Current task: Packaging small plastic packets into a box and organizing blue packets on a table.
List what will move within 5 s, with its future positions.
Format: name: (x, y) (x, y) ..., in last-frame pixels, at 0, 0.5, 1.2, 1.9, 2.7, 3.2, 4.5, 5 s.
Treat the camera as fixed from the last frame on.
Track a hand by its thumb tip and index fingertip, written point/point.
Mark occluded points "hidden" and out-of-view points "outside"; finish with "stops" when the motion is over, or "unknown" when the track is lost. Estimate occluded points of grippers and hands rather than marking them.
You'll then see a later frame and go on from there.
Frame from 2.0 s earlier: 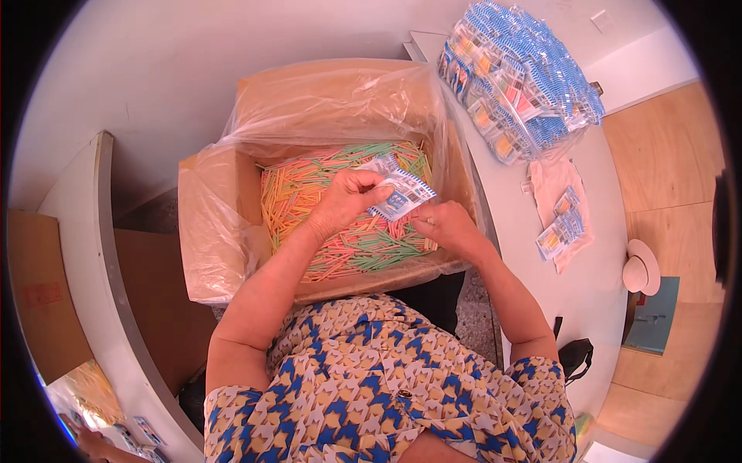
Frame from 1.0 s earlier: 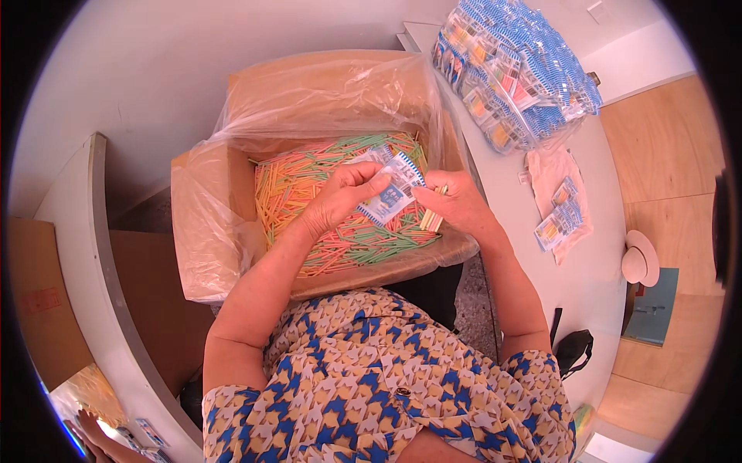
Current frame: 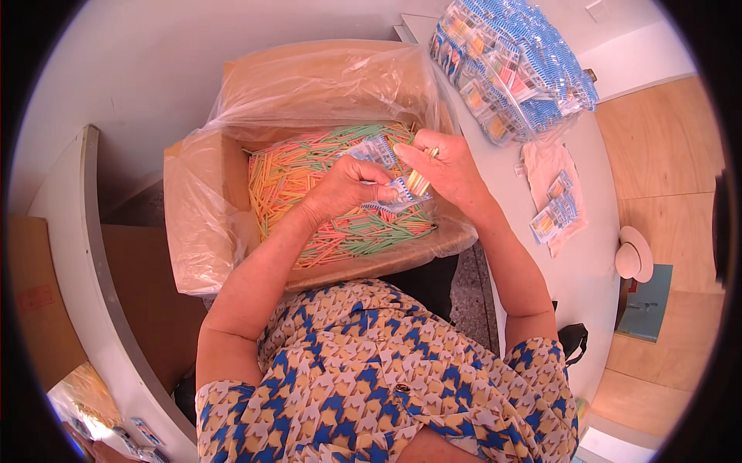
blue-striped plastic packet: (400, 194) (409, 184) (559, 212) (569, 213) hidden hidden hidden hidden
blue-striped plastic packet: hidden hidden (372, 165) (366, 152) (264, 100) (268, 93) (282, 104) (379, 159)
bundle of yellow sticks: hidden hidden hidden hidden hidden hidden (356, 157) (455, 143)
left hand: (393, 194)/(396, 191) (392, 183)/(396, 184) (359, 169)/(354, 163) (353, 144)/(345, 145) (250, 104)/(257, 111) (252, 99)/(256, 111) (270, 104)/(281, 105) (359, 149)/(366, 155)
right hand: (401, 152)/(417, 165) (417, 172)/(419, 161) (556, 216)/(568, 211) (493, 200)/(499, 190) (263, 193)/(256, 191) (270, 171)/(261, 165) (342, 136)/(346, 156) (445, 117)/(437, 135)

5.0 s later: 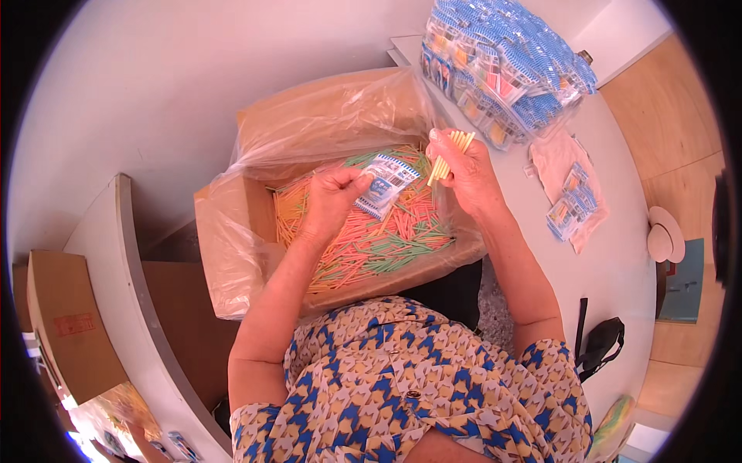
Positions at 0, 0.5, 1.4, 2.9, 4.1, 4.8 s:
blue-striped plastic packet: (386, 182) (392, 190) (404, 190) (396, 181) (405, 177) (575, 200)
bundle of yellow sticks: (450, 156) (445, 178) (433, 158) (411, 162) hidden hidden
left hand: (366, 175)/(373, 180) (379, 188)/(383, 188) (388, 198)/(393, 189) (389, 189)/(389, 186) (384, 186)/(392, 184) (344, 168)/(344, 158)
right hand: (435, 134)/(432, 152) (426, 165)/(433, 183) (413, 147)/(416, 161) (398, 143)/(389, 158) (398, 184)/(396, 156) (576, 200)/(582, 193)

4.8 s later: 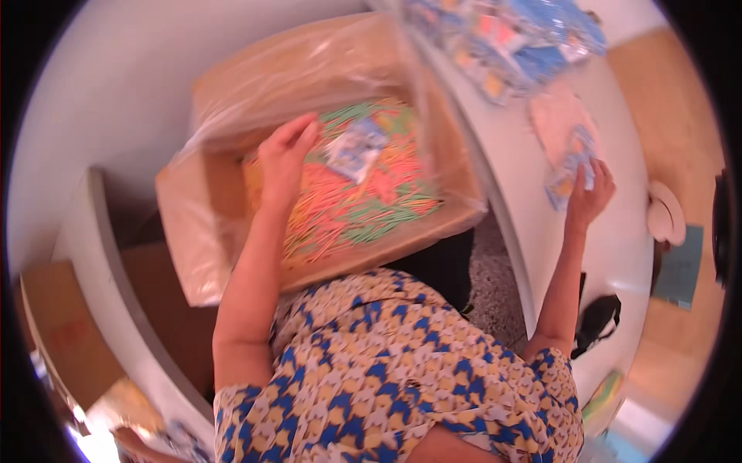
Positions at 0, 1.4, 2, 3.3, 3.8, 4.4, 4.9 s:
blue-striped plastic packet: hidden (361, 145) (361, 145) (361, 145) (351, 145) (369, 135) (381, 165)
bundle of yellow sticks: hidden hidden (323, 160) (426, 177) (419, 183) (413, 181) (406, 190)
left hand: (313, 128)/(313, 117) (218, 111)/(218, 101) (286, 129)/(291, 128) (374, 162)/(363, 148) (340, 132)/(331, 131) (352, 132)/(355, 132) (371, 159)/(381, 160)
right hand: (581, 167)/(587, 160) (260, 157)/(247, 148) (323, 174)/(332, 184) (414, 157)/(424, 168) (408, 167)/(419, 172) (401, 164)/(411, 171) (395, 171)/(393, 168)

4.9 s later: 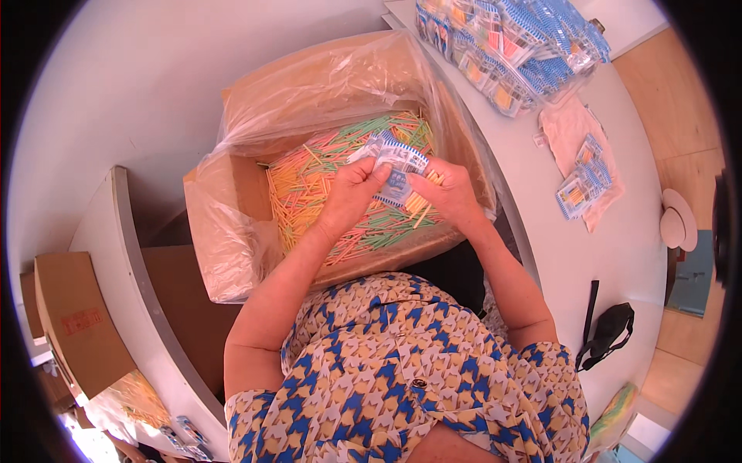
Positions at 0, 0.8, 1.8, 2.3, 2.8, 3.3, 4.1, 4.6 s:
blue-striped plastic packet: (399, 174) (402, 183) (401, 159) (554, 170) (562, 180) (568, 191) stops
bundle of yellow sticks: (422, 198) (435, 170) hidden hidden hidden hidden hidden hidden
blue-striped plastic packet: hidden hidden hidden (379, 156) (379, 156) (372, 156) (287, 128) (282, 124)
left hand: (389, 168)/(398, 170) (390, 185)/(395, 176) (383, 159)/(391, 160) (358, 171)/(363, 166) (365, 168)/(351, 146) (349, 151)/(342, 148) (293, 126)/(294, 136) (295, 124)/(296, 125)
right hand: (411, 180)/(410, 177) (414, 146)/(427, 159) (422, 177)/(428, 165) (565, 172)/(564, 161) (564, 167)/(567, 159) (481, 167)/(481, 159) (330, 219)/(330, 210) (312, 255)/(297, 252)

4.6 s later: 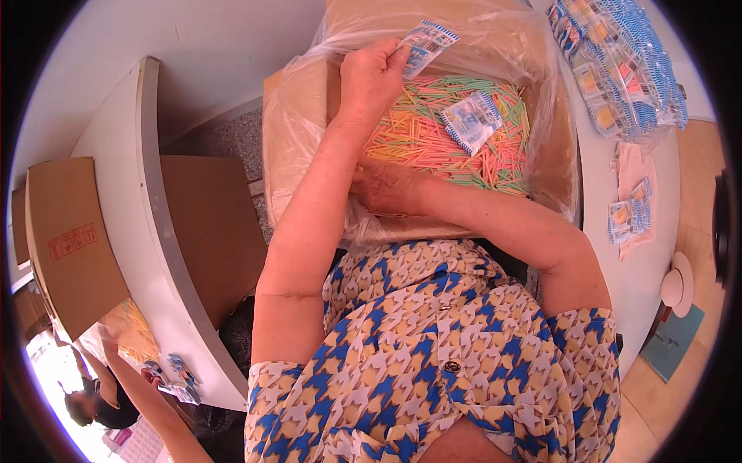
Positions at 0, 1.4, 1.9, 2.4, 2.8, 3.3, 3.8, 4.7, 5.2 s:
blue-striped plastic packet: (423, 47) (411, 36) (406, 37) (412, 34) (410, 25) (477, 128) (509, 154) (523, 166) (516, 149)
bundle of yellow sticks: hidden hidden hidden hidden (439, 97) (502, 71) (513, 101) (526, 129) (537, 179)
left hand: (407, 51)/(403, 52) (396, 39)/(390, 46) (392, 39)/(386, 48) (393, 39)/(388, 48) (386, 41)/(389, 44) (450, 127)/(453, 130) (476, 140)/(486, 138) (493, 154)/(501, 150) (489, 137)/(496, 137)
right hand: (369, 195)/(352, 187) (403, 183)/(410, 173) (401, 192)/(400, 179) (386, 191)/(392, 187) (430, 78)/(425, 85) (506, 51)/(494, 72) (504, 91)/(481, 91) (510, 121)/(517, 128) (525, 164)/(531, 170)

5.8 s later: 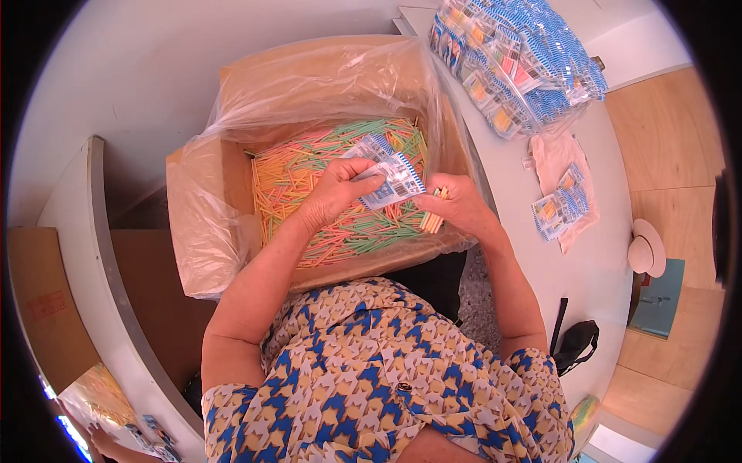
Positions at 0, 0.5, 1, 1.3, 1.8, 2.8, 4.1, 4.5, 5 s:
bundle of yellow sticks: (435, 212) (430, 209) (438, 181) (421, 168) hidden hidden hidden hidden hidden
left hand: (383, 179)/(391, 177) (383, 184)/(388, 186) (383, 191)/(388, 181) (386, 194)/(393, 188) (376, 184)/(379, 187) (526, 219)/(549, 186) (539, 230)/(556, 199) (540, 236)/(556, 197) (542, 225)/(547, 192)
right hand: (417, 200)/(422, 200) (414, 198)/(423, 201) (422, 161)/(430, 169) (404, 161)/(417, 166) (415, 177)/(419, 161) (573, 198)/(573, 200) (575, 206)/(581, 198) (567, 208)/(567, 196) (557, 182)/(559, 185)

